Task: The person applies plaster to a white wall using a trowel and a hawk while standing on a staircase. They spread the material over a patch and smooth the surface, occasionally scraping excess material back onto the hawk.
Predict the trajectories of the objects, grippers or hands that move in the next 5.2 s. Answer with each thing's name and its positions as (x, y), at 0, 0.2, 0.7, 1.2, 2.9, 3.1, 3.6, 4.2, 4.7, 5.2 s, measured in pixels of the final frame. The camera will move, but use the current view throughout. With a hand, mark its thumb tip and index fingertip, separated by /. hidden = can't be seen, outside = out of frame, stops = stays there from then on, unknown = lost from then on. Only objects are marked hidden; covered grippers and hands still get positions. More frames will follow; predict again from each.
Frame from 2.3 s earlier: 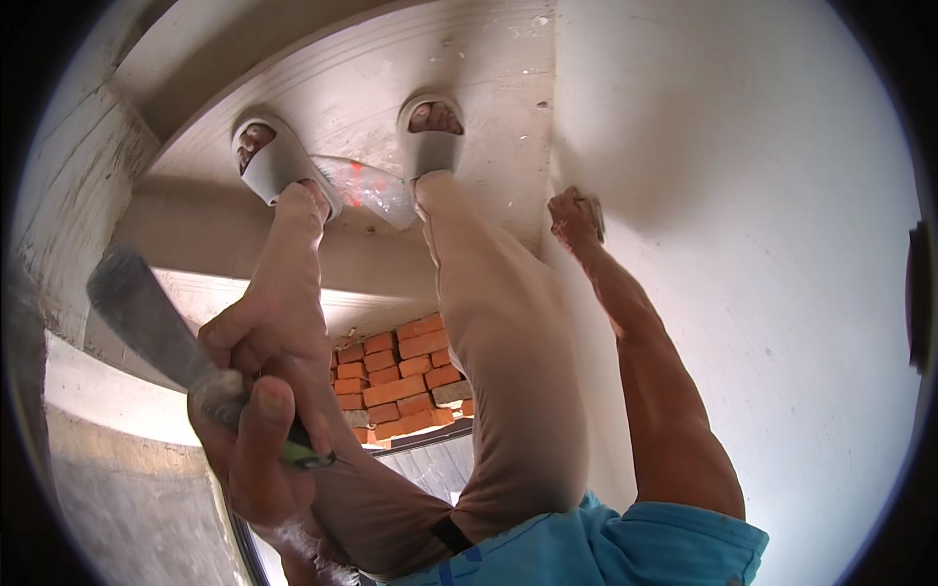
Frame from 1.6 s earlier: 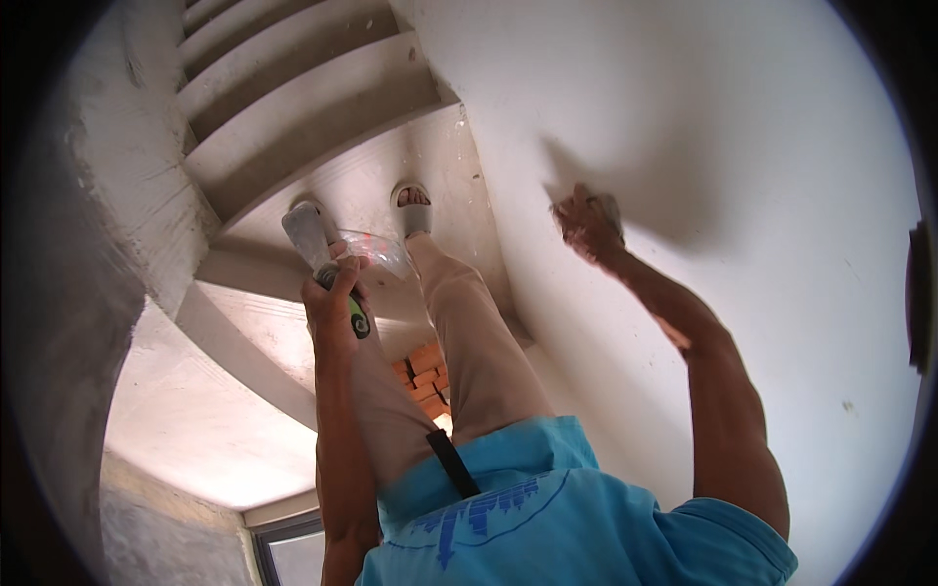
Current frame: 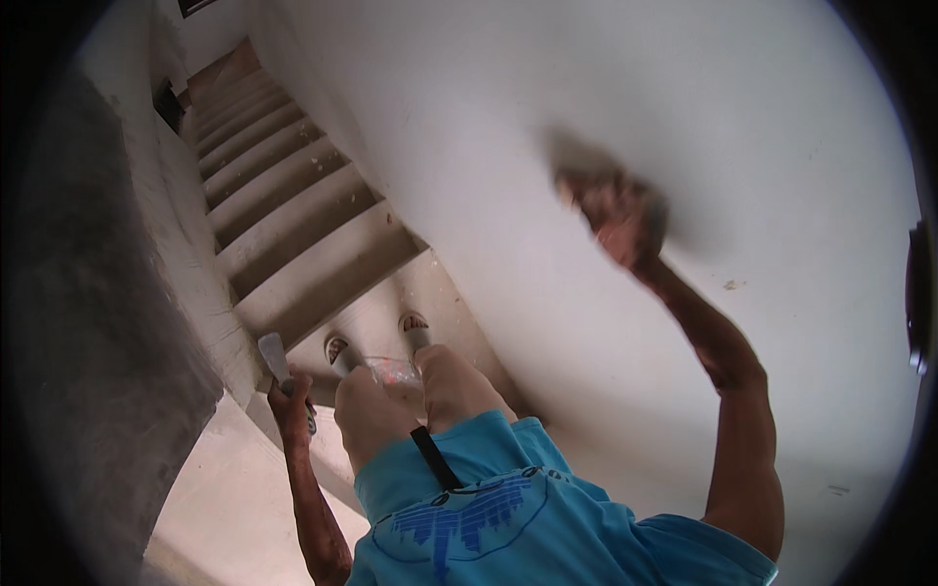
putty knife with green and black handle: (286, 381) (288, 396) (291, 433) (281, 409) hidden hidden (287, 450) (268, 401) (301, 254) (287, 283)
rectangular wooden sanding float: (613, 202) (599, 200) (550, 152) (791, 15) (565, 17) (585, 22) outside (540, 148) (367, 241) (340, 261)
left hand: (307, 379)/(298, 372) (307, 397)/(298, 391) (306, 430)/(296, 423) (293, 403)/(286, 407) (314, 469)/(316, 462) (328, 471)/(322, 465) (302, 444)/(296, 450) (290, 397)/(279, 391) (341, 252)/(336, 229) (324, 285)/(322, 257)
right hand: (648, 199)/(613, 171) (616, 178)/(594, 163) (534, 166)/(520, 140) (768, 7)/(781, 17) (547, 27)/(545, 5) (559, 26)/(556, 7) (618, 5)/outside (516, 159)/(505, 125) (376, 264)/(363, 186) (362, 299)/(341, 233)

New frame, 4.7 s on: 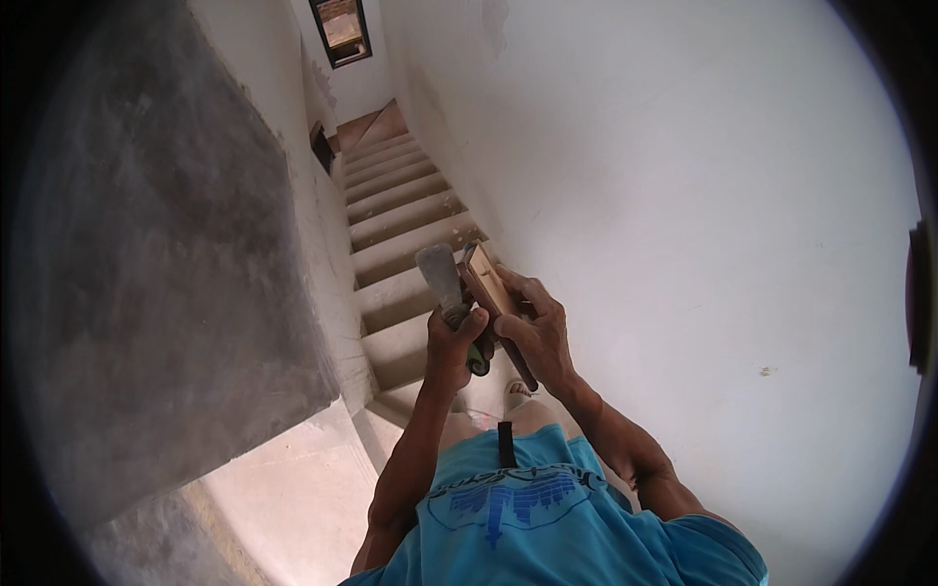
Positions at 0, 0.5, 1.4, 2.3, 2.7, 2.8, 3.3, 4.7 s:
putty knife with green and black handle: (453, 308) (439, 323) (409, 331) (397, 351) (390, 359) (392, 365) (395, 375) (398, 381)
rectangular wooden sanding float: (497, 309) (477, 318) (450, 340) (457, 344) (461, 360) (464, 365) (461, 376) (463, 392)
left hand: (480, 312)/(478, 298) (464, 330)/(465, 313) (416, 335)/(439, 303) (405, 346)/(415, 329) (413, 358)/(413, 352) (418, 366)/(415, 357) (420, 381)/(418, 368) (421, 383)/(414, 377)
right hand: (500, 324)/(499, 274) (486, 344)/(481, 301) (471, 379)/(453, 339) (458, 380)/(453, 318) (472, 392)/(447, 351) (475, 396)/(447, 360) (474, 402)/(440, 374) (469, 414)/(436, 387)

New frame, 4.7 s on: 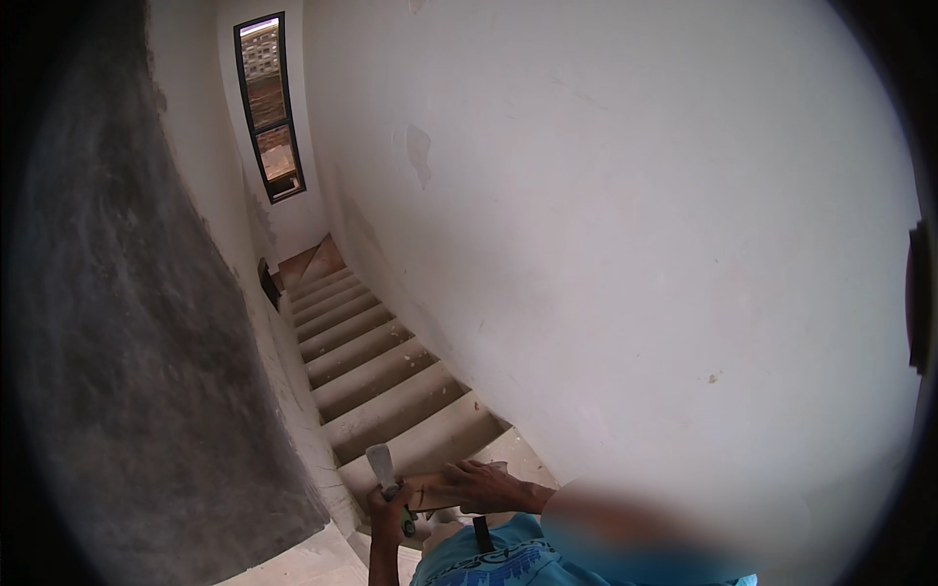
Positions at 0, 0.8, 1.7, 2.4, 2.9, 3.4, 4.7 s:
putty knife with green and black handle: (390, 489) (423, 475) (389, 501) (372, 544) (374, 546) (379, 562) outside
rectangular wooden sanding float: (451, 488) (485, 488) (635, 382) (663, 363) (648, 363) (647, 399) (586, 380)
left hand: (411, 487)/(404, 483) (446, 477)/(438, 473) (408, 496)/(405, 496) (389, 538)/(384, 539) (390, 538)/(387, 541) (394, 555)/(393, 559) outside
right hand: (462, 507)/(427, 487) (488, 512)/(466, 481) (625, 395)/(612, 364) (656, 364)/(637, 350) (649, 353)/(636, 344) (646, 387)/(629, 385) (587, 381)/(581, 377)

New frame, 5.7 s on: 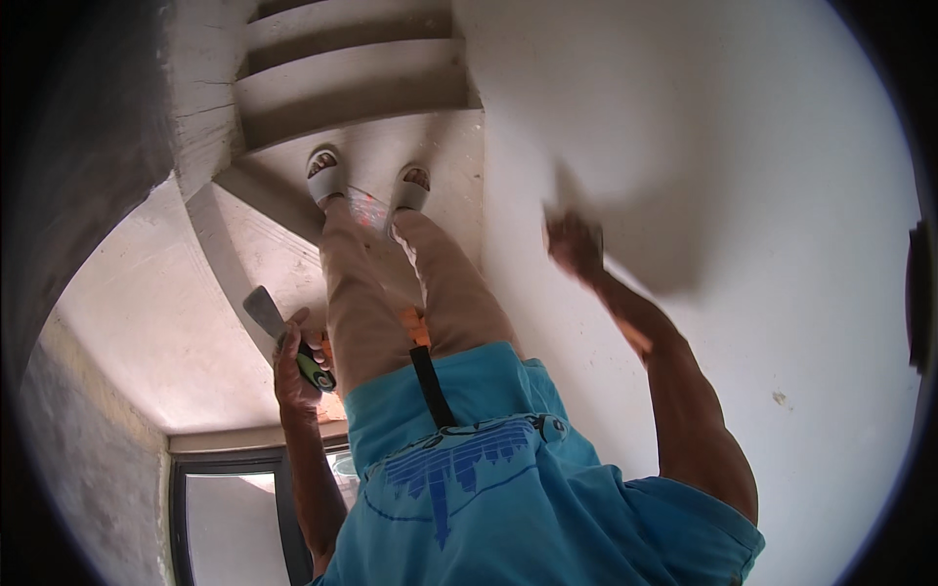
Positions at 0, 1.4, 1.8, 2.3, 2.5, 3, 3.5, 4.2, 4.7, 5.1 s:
putty knife with green and black handle: (286, 340) (240, 304) (233, 277) (235, 244) (238, 250) (232, 165) (193, 95) (239, 4) outside hidden
rectangular wooden sanding float: (573, 237) (650, 156) (559, 226) (542, 232) (551, 193) (532, 166) (498, 114) (494, 88) (462, 24) outside
left hand: (293, 326)/(305, 311) (265, 292)/(268, 274) (256, 271)/(254, 267) (260, 232)/(251, 228) (264, 231)/(257, 233) (252, 157)/(254, 170) (215, 80)/(206, 106) (256, 13)/(240, 14) outside unknown
right hand: (555, 239)/(558, 225) (658, 148)/(657, 137) (542, 222)/(552, 221) (535, 222)/(532, 207) (545, 184)/(543, 166) (528, 155)/(533, 140) (494, 104)/(502, 97) (494, 78)/(503, 80) (457, 17)/(479, 20) outside

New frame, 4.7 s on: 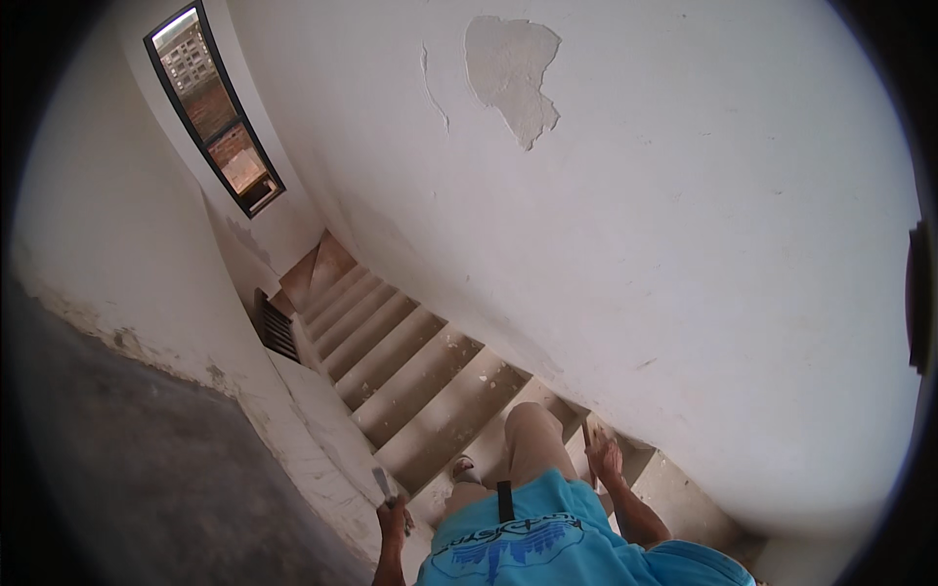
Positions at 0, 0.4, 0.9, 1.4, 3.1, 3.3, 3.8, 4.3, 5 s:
putty knife with green and black handle: (391, 500) (386, 358) (431, 323) (445, 223) (416, 83) (417, 82) (403, 86) (409, 80) (404, 78)
rectangular wooden sanding float: (595, 450) (579, 394) (620, 318) (650, 295) (762, 159) (762, 159) (752, 153) (756, 156) (759, 157)
left hand: (406, 496)/(405, 506) (403, 354)/(407, 368) (439, 320)/(445, 325) (448, 235)/(454, 231) (421, 92)/(428, 104) (422, 91)/(427, 104) (414, 93)/(419, 106) (415, 87)/(420, 101) (410, 84)/(413, 101)
right hand: (589, 451)/(598, 433) (578, 391)/(588, 370) (619, 336)/(630, 297) (632, 314)/(667, 284) (747, 160)/(773, 142) (745, 161)/(770, 142) (736, 158)/(766, 140) (746, 162)/(766, 142) (746, 160)/(766, 136)

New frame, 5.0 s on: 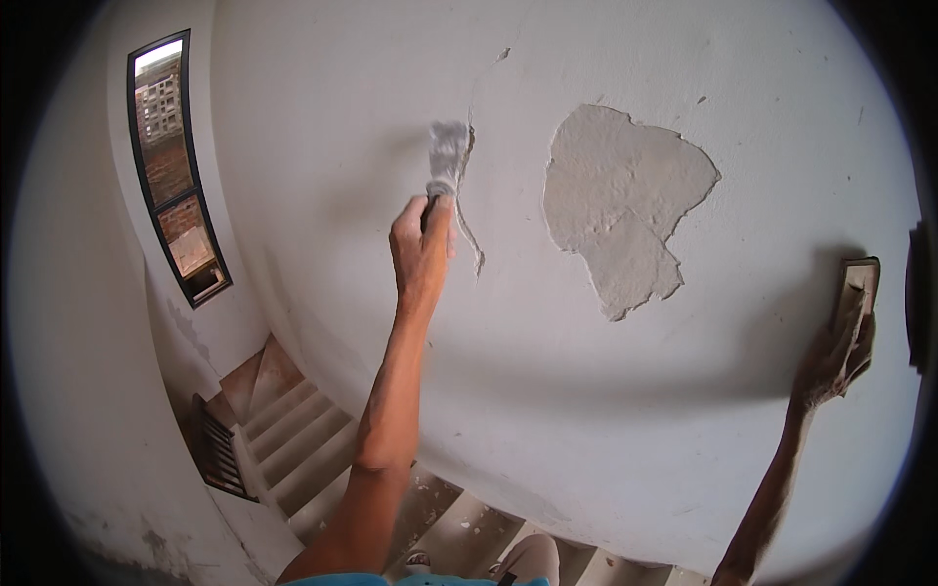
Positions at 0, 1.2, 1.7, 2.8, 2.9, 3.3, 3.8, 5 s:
putty knife with green and black handle: (441, 185) (434, 181) (448, 179) (451, 174) (449, 180) (446, 173) (445, 172) (445, 162)
left hand: (451, 196)/(448, 223) (448, 196)/(443, 214) (453, 196)/(453, 215) (454, 186)/(461, 196) (454, 191)/(460, 202) (453, 186)/(450, 212) (453, 184)/(451, 206) (451, 176)/(444, 200)

